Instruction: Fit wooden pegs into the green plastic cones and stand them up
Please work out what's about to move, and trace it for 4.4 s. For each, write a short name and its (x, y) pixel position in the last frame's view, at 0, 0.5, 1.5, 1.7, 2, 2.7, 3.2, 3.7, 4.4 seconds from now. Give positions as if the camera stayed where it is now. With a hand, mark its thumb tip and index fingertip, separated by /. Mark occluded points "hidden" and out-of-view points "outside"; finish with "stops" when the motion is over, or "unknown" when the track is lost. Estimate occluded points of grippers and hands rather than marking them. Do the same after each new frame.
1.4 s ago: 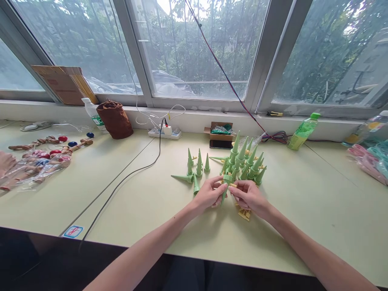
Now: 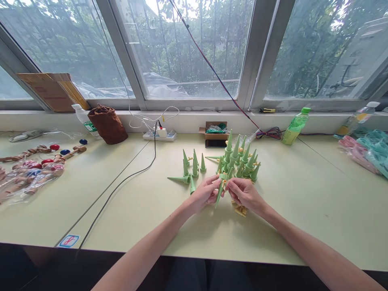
green plastic cone: (221, 188) (218, 180) (219, 190) (219, 190) (218, 189) (211, 184) (211, 184) (214, 184) (219, 182)
left hand: (225, 180)/(228, 182) (224, 183)/(221, 174) (227, 190)/(223, 181) (228, 193)/(224, 181) (227, 194)/(224, 182) (219, 178)/(219, 168) (220, 178)/(220, 170) (224, 181)/(222, 171) (225, 184)/(222, 172)
right hand: (228, 182)/(228, 193) (233, 178)/(238, 187) (238, 185)/(240, 191) (235, 188)/(238, 192) (232, 186)/(235, 189) (232, 180)/(232, 181) (232, 182)/(231, 183) stops

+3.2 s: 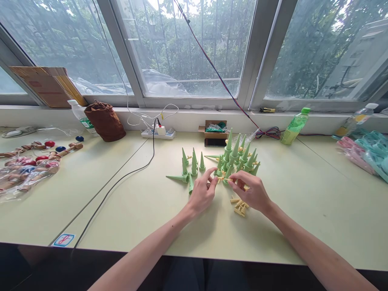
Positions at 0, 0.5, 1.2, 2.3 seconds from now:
green plastic cone: (210, 184) (213, 183) (218, 181) (220, 181)
left hand: (219, 177)/(219, 169) (223, 180)/(221, 171) (224, 184)/(221, 171) (225, 187)/(222, 172)

